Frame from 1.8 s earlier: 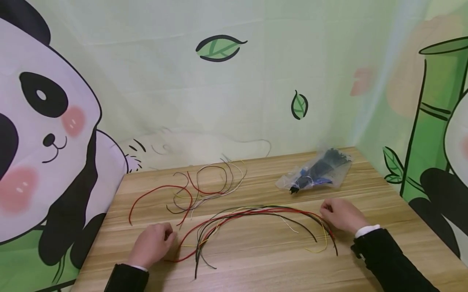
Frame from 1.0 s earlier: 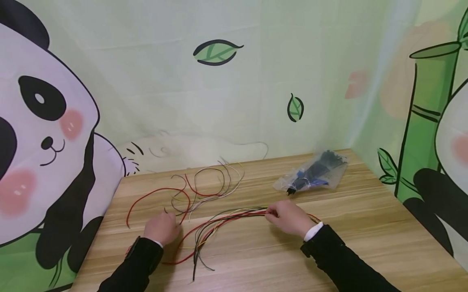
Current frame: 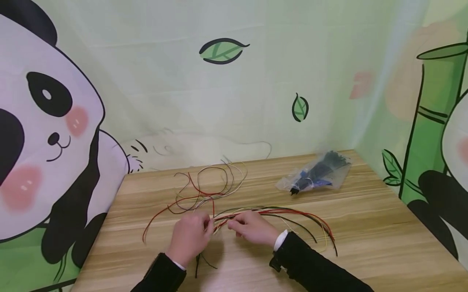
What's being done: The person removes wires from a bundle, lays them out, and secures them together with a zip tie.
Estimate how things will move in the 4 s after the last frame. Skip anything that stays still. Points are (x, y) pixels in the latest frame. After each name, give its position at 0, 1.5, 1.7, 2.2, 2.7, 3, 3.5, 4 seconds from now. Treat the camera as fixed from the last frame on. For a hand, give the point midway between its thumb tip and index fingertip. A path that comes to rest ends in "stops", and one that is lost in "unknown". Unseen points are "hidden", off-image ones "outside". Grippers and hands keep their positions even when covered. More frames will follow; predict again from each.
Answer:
long red wire: (183, 199) (184, 207) (188, 205) (191, 207) (197, 219) (210, 218) (227, 214) (241, 208)
left hand: (210, 218) (205, 212) (203, 213) (201, 212) (193, 210) (190, 211) (184, 210) (172, 214)
right hand: (228, 219) (233, 231) (238, 230) (245, 227) (258, 224) (268, 219) (291, 211) (310, 204)

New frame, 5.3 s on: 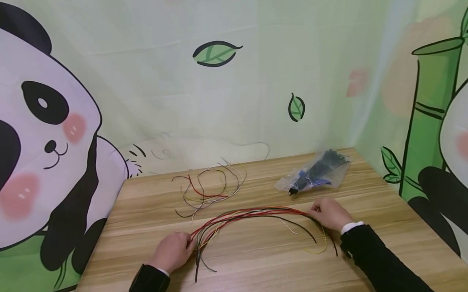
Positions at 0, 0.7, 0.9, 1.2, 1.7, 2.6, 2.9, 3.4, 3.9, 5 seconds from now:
thin purple wire: (209, 202) (209, 202) (209, 202) (209, 202) (209, 202) hidden hidden (209, 203) (208, 197) (210, 186)
left hand: (194, 238) (196, 240) (195, 238) (189, 236) (185, 225) (205, 203) (209, 204) (205, 206) (192, 208) (180, 189)
right hand: (301, 209) (300, 210) (301, 208) (308, 202) (286, 197) (215, 199) (211, 198) (212, 201) (220, 197) (235, 184)

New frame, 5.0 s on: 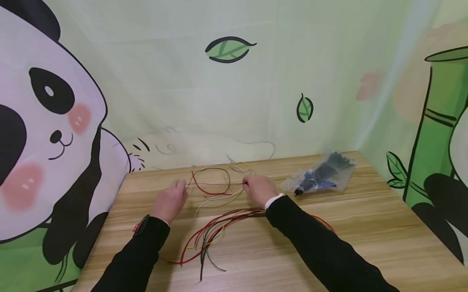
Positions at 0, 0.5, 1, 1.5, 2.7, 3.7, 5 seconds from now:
thin purple wire: (216, 184) (217, 176) (221, 174) (226, 175) (235, 188) (248, 209) (252, 210)
left hand: (185, 186) (173, 174) (177, 166) (179, 177) (163, 194) (174, 222) (187, 244)
right hand: (240, 183) (256, 177) (260, 177) (269, 171) (308, 182) (323, 201) (317, 210)

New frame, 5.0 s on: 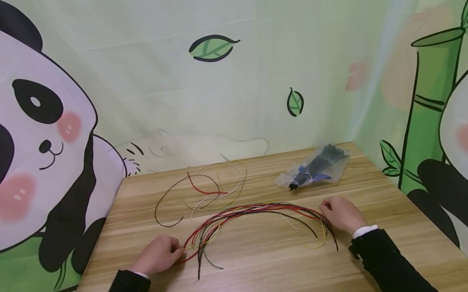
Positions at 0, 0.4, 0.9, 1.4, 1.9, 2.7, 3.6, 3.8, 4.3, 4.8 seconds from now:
thin yellow wire: (234, 199) (234, 199) (234, 199) (234, 199) (227, 197) (224, 196) (215, 194) (214, 194) stops
left hand: (183, 244) (184, 242) (188, 209) (219, 197) (219, 197) (217, 196) (193, 195) (190, 194) (176, 199) (158, 205)
right hand: (311, 204) (311, 197) (266, 194) (234, 199) (233, 195) (230, 194) (239, 190) (241, 189) (247, 186) (255, 181)

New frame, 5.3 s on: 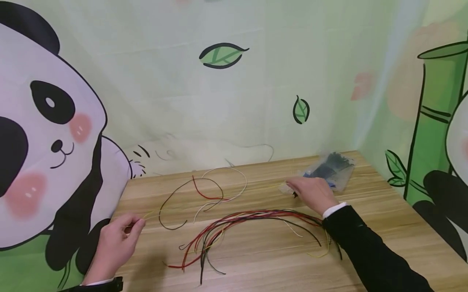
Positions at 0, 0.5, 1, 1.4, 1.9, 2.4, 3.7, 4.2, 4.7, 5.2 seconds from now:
thin yellow wire: (219, 200) (234, 206) (238, 207) (241, 207) (245, 209) (247, 210) (246, 209) hidden hidden hidden
left hand: (148, 216) (149, 221) (148, 222) (153, 220) (173, 218) (187, 237) (204, 201) (218, 209) (219, 215) (225, 202)
right hand: (282, 183) (303, 189) (322, 191) (326, 193) (324, 204) (326, 220) (263, 192) (230, 200) (228, 199) (225, 198)

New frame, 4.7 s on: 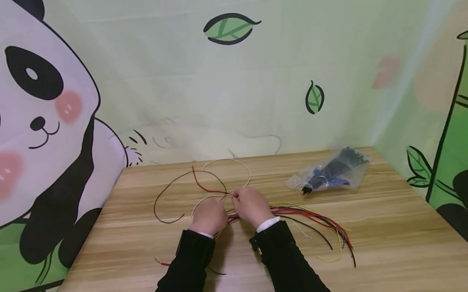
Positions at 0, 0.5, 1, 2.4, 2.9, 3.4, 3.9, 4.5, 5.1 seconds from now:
thin dark brown wire: (184, 174) (186, 182) (197, 186) (229, 183) (225, 187) (225, 175) (232, 173) (246, 178) (252, 196)
left hand: (220, 211) (227, 197) (217, 192) (208, 175) (223, 183) (197, 179) (185, 182) (177, 190) (184, 198)
right hand: (230, 193) (227, 192) (224, 192) (235, 180) (226, 184) (244, 170) (266, 161) (308, 162) (321, 191)

